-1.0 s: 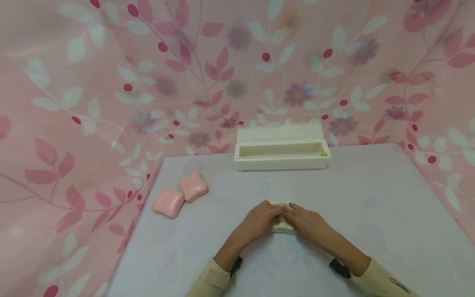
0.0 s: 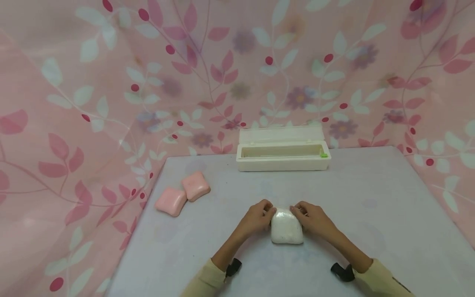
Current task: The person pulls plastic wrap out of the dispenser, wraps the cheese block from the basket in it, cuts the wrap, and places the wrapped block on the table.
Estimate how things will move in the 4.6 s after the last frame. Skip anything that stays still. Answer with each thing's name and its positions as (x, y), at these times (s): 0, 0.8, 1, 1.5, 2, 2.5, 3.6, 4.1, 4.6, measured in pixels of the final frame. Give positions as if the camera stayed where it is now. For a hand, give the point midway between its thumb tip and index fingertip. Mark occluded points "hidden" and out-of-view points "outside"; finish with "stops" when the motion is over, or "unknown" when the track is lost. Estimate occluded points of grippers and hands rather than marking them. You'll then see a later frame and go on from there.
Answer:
white block wrapped in plastic: (286, 227) (286, 229) (286, 229) (336, 206) (356, 205) (352, 206) stops
left hand: (274, 210) (278, 229) (278, 229) (271, 219) (264, 216) (252, 161) (260, 157) (262, 154) (258, 155)
right hand: (291, 211) (290, 234) (291, 236) (341, 212) (362, 211) (327, 163) (309, 150) (309, 145) (310, 145)

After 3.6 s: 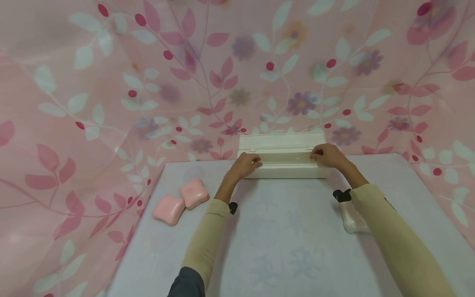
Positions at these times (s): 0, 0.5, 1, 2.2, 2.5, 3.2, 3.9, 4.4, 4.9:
clear plastic wrap sheet: (286, 159) (287, 158) (285, 158) (286, 157) (286, 157) (285, 157) (286, 157) (286, 157) (287, 148)
left hand: (260, 163) (262, 160) (258, 161) (254, 162) (258, 163) (253, 163) (253, 162) (256, 161) (256, 150)
right hand: (311, 157) (311, 152) (312, 152) (311, 151) (311, 152) (312, 152) (312, 152) (313, 151) (317, 138)

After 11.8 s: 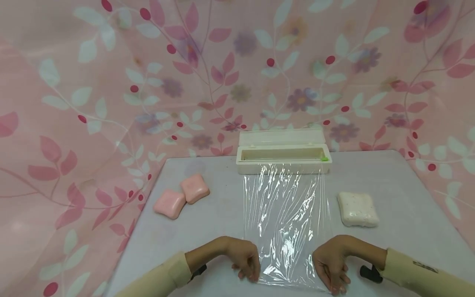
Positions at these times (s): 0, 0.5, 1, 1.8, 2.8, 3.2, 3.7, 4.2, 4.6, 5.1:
pink square block: (195, 188) (195, 188) (195, 188) (196, 188) (248, 188) (288, 218) (289, 224) stops
left hand: (252, 283) (239, 241) (195, 188) (190, 193) (240, 196) (277, 222) (281, 229) (266, 272) (254, 282) (255, 258)
right hand: (335, 296) (335, 296) (336, 295) (336, 295) (336, 296) (336, 296) (336, 295) (336, 296) (336, 296) (338, 276)

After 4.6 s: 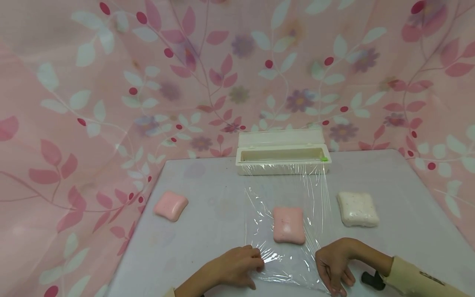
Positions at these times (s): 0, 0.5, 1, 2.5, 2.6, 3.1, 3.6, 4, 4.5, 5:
pink square block: (289, 224) (289, 224) (289, 224) (288, 223) (288, 223) (285, 196) (286, 186) stops
clear plastic wrap sheet: (287, 224) (288, 218) (289, 209) (287, 207) (287, 208) (285, 189) (286, 183) (288, 181) stops
left hand: (255, 283) (255, 259) (256, 212) (275, 233) (276, 231) (272, 194) (272, 177) stops
right hand: (336, 296) (338, 276) (329, 218) (298, 225) (298, 224) (296, 187) (296, 175) (303, 170) (320, 161) (318, 160)

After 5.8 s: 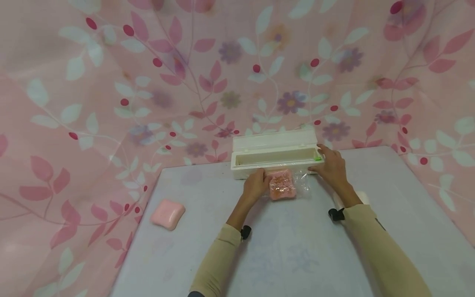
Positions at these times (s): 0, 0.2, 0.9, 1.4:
left hand: (267, 179) (269, 174) (320, 158) (306, 160)

